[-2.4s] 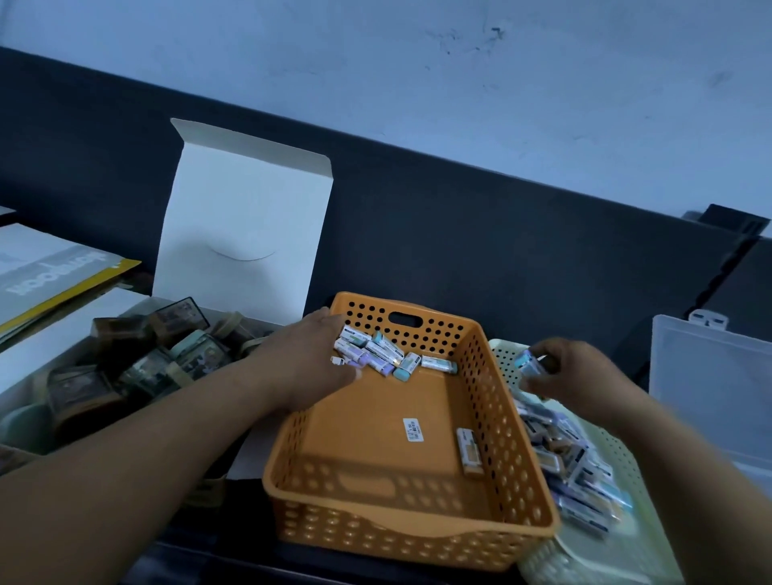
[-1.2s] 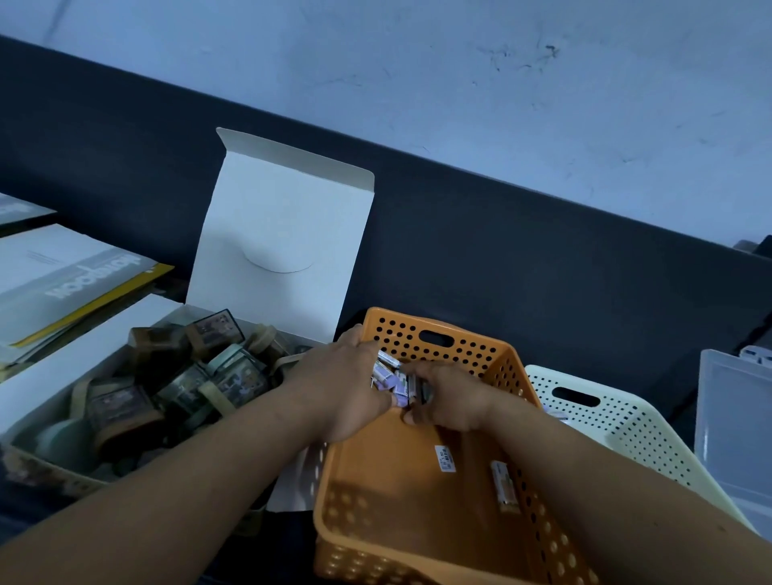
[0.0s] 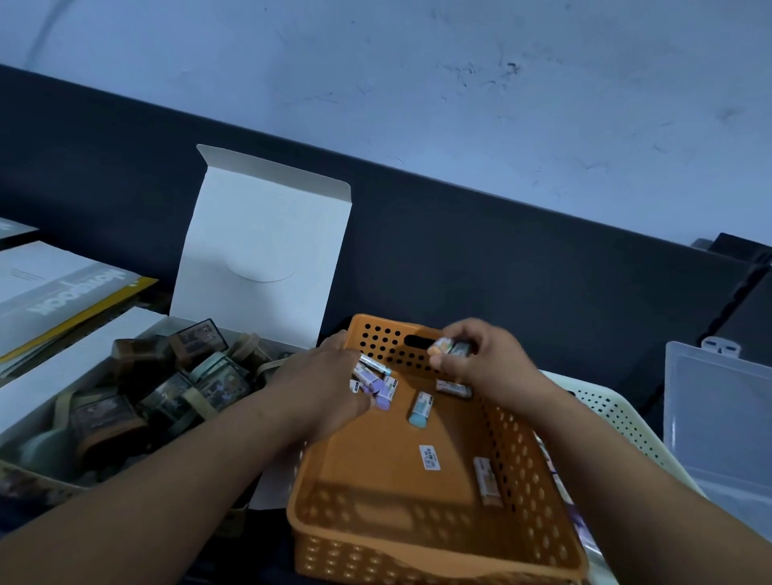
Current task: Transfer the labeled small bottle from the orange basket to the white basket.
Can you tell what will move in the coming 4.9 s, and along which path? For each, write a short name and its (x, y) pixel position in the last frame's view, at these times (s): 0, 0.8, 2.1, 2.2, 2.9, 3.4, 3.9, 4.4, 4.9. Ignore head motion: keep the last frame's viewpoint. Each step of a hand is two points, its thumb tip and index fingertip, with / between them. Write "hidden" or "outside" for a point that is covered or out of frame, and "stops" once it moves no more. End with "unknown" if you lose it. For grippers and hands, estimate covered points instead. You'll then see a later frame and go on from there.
teal-ended labeled bottle: (421, 409) (421, 409) (408, 404) (410, 396) (416, 407) (537, 367) hidden hidden hidden
teal-ended labeled bottle: (454, 388) (454, 388) (421, 405) (421, 398) (420, 419) (517, 376) hidden hidden hidden
orange-ended labeled bottle: (486, 480) (486, 480) (486, 480) (486, 480) (486, 480) (486, 480) (486, 480) (483, 484) (451, 445)
right hand: (429, 358)/(441, 342) (452, 373)/(429, 358) (414, 438)/(402, 399) (415, 431)/(405, 391) (425, 435)/(393, 400) (527, 400)/(511, 354) (485, 418)/(472, 368) (486, 518)/(450, 475) (451, 479)/(430, 428)

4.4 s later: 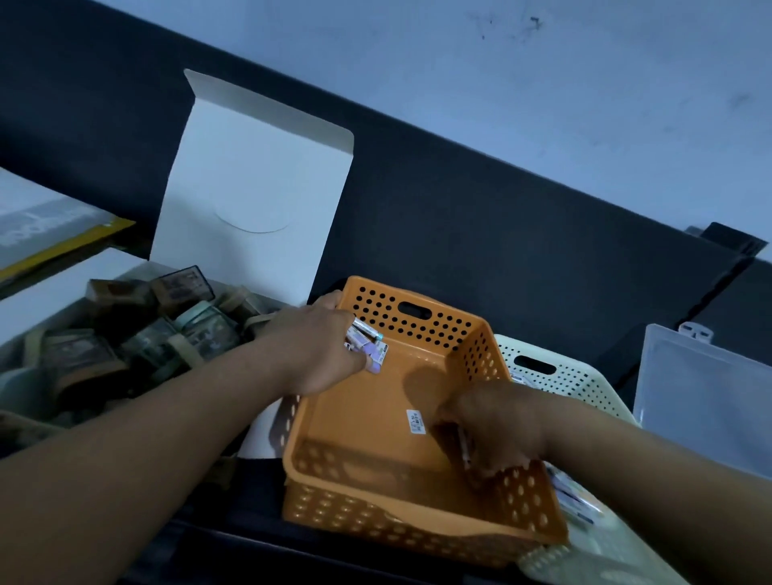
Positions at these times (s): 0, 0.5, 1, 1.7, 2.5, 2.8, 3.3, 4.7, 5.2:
orange-ended labeled bottle: (464, 445) (438, 408) hidden hidden hidden hidden hidden hidden hidden
purple-ended labeled bottle: (376, 357) (376, 357) (375, 354) (479, 327) hidden hidden hidden hidden hidden
left hand: (382, 354)/(366, 320) (379, 355)/(359, 324) (363, 348)/(352, 321) (381, 346)/(370, 337) (356, 343)/(361, 324) (357, 343)/(353, 319) (354, 342)/(355, 300) (356, 345)/(366, 310) (352, 347)/(360, 330)
right hand: (467, 476)/(434, 436) (437, 438)/(418, 390) (367, 378)/(370, 346) (473, 346)/(481, 317) (408, 338)/(402, 308) (351, 346)/(353, 322) (351, 350)/(357, 331) (528, 383)/(522, 350) (350, 372)/(352, 337)

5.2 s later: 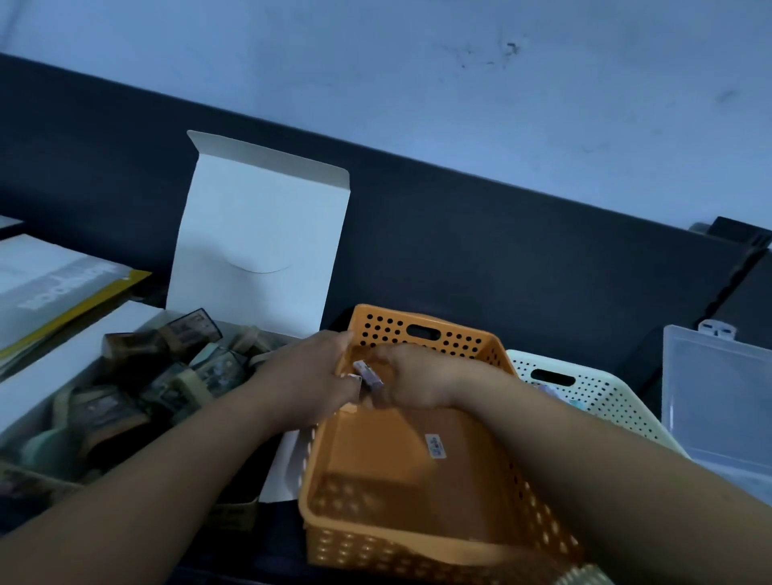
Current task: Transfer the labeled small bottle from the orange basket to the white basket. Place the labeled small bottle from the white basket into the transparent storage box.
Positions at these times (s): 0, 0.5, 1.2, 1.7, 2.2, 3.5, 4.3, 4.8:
purple-ended labeled bottle: (368, 375) (379, 377) (394, 379) (551, 386) hidden hidden hidden hidden
orange-ended labeled bottle: (351, 391) (357, 378) (382, 386) (539, 385) hidden hidden hidden hidden
orange-ended labeled bottle: hidden hidden hidden hidden hidden (642, 435) (756, 457) (724, 480)
purple-ended labeled bottle: hidden hidden hidden hidden hidden (714, 410) (760, 450) (734, 475)
left hand: (364, 379)/(371, 361) (363, 373)/(358, 322) (363, 373)/(368, 362) (365, 373)/(384, 354) (372, 357)/(376, 320) (639, 450)/(642, 435) (738, 438)/(759, 447) (712, 455)/(723, 460)
right hand: (364, 403)/(364, 366) (335, 417)/(342, 365) (395, 417)/(377, 375) (540, 423)/(532, 374) (605, 469)/(587, 403) (708, 412)/(692, 414) (760, 441)/(770, 446) (722, 459)/(754, 468)

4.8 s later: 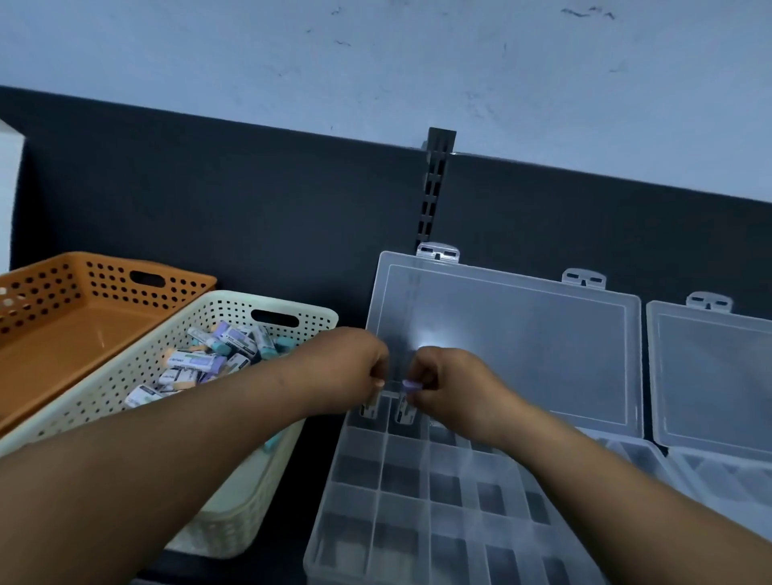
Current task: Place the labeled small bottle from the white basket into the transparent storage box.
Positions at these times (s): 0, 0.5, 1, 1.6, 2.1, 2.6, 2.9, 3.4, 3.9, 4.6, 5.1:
purple-ended labeled bottle: hidden hidden hidden hidden (159, 360) (193, 331) (324, 306) (512, 360) (541, 408) (466, 377) (452, 416)
purple-ended labeled bottle: hidden hidden hidden hidden hidden (272, 381) (369, 336) (531, 355) (522, 363) (538, 362) (513, 387)
purple-ended labeled bottle: hidden hidden hidden hidden hidden (265, 378) (398, 355) (569, 412) (584, 432) (573, 422) (591, 454)
left hand: (380, 379)/(381, 383) (373, 384)/(376, 382) (326, 354)/(332, 313) (159, 366)/(170, 345) (159, 376)/(178, 361) (215, 338)/(241, 303) (315, 289)/(322, 303) (493, 348)/(503, 353) (534, 393)/(532, 379) (458, 356)/(465, 356) (451, 389)/(456, 392)
right hand: (402, 386)/(418, 391) (409, 392)/(423, 397) (381, 371)/(374, 337) (191, 415)/(200, 346) (199, 376)/(202, 355) (222, 347)/(218, 336) (355, 316)/(339, 308) (544, 350)/(525, 356) (546, 364)/(531, 361) (547, 374)/(541, 325) (535, 387)/(538, 373)

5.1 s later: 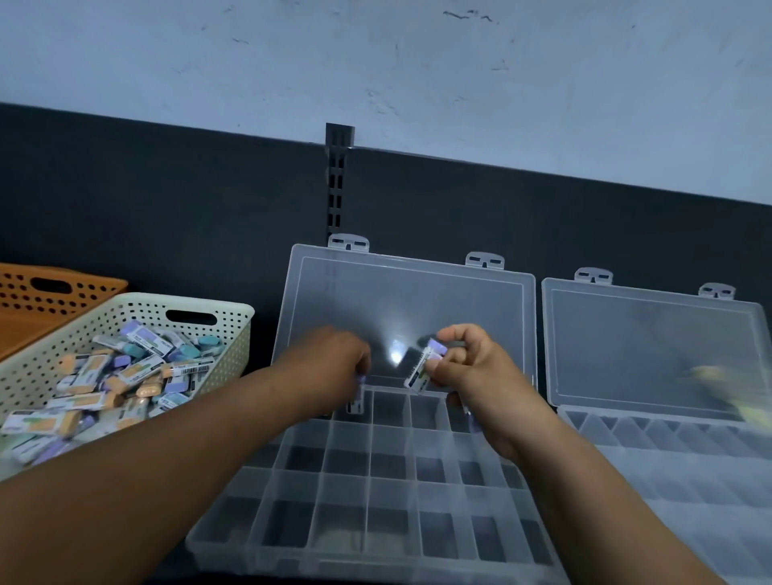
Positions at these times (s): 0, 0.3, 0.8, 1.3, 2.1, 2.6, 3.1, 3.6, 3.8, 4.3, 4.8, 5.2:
purple-ended labeled bottle: (425, 365) (403, 383) (399, 404) stops
purple-ended labeled bottle: (470, 416) (464, 406) (454, 390) (444, 374) (439, 358) (432, 394) (415, 407) (372, 406) stops
purple-ended labeled bottle: hidden hidden hidden hidden hidden hidden hidden hidden hidden hidden (103, 339) (133, 314)
left hand: (359, 372)/(366, 373) (372, 375)/(367, 367) (371, 372)/(363, 373) (379, 350)/(379, 337) (439, 344)/(438, 343) (402, 373)/(391, 331) (365, 418)/(351, 341) (320, 392)/(313, 314) (230, 363)/(218, 288) (74, 384)/(59, 309) (74, 383)/(62, 307) (64, 369)/(57, 309)
right hand: (426, 362)/(430, 348) (394, 368)/(394, 370) (389, 381)/(395, 388) (446, 297)/(422, 324) (434, 351)/(415, 341) (428, 374)/(432, 387) (427, 399)/(430, 402) (369, 368)/(367, 342) (264, 362)/(260, 322) (110, 388)/(111, 337) (104, 356)/(98, 345) (141, 325)/(133, 328)

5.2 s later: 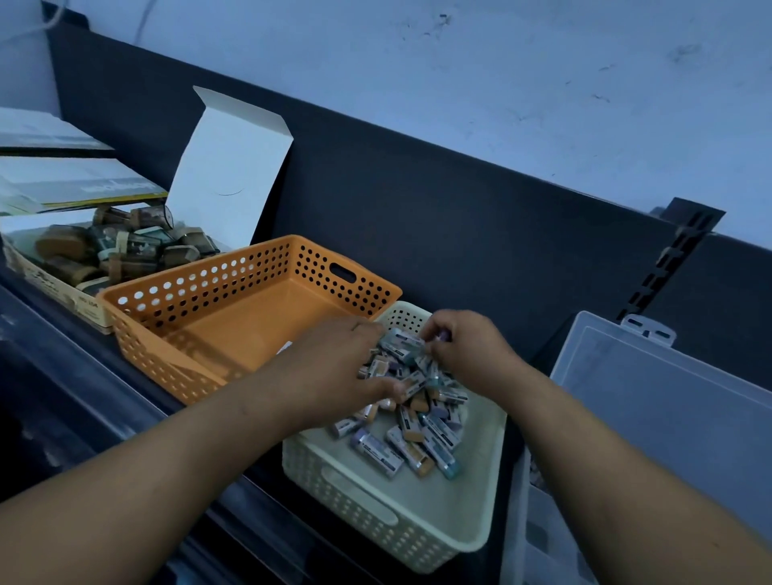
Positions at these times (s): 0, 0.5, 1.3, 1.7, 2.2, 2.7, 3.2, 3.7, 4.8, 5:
teal-ended labeled bottle: hidden (418, 375) (476, 411) (676, 468) outside outside outside hidden hidden hidden
purple-ended labeled bottle: (439, 338) (459, 361) (538, 413) outside outside outside outside hidden hidden hidden
orange-ended labeled bottle: hidden hidden hidden hidden hidden hidden hidden hidden (413, 377) (426, 360)
left hand: (412, 382)/(397, 317) (429, 392)/(432, 360) (477, 401)/(505, 406) (669, 443)/(697, 442) outside outside outside (595, 439)/(589, 353) (385, 382)/(383, 321) (385, 377)/(384, 314)
right hand: (428, 343)/(424, 345) (464, 352)/(459, 345) (537, 404)/(546, 379) (765, 485)/outside outside outside outside (624, 470)/(629, 386) (404, 404)/(391, 355) (427, 389)/(400, 334)

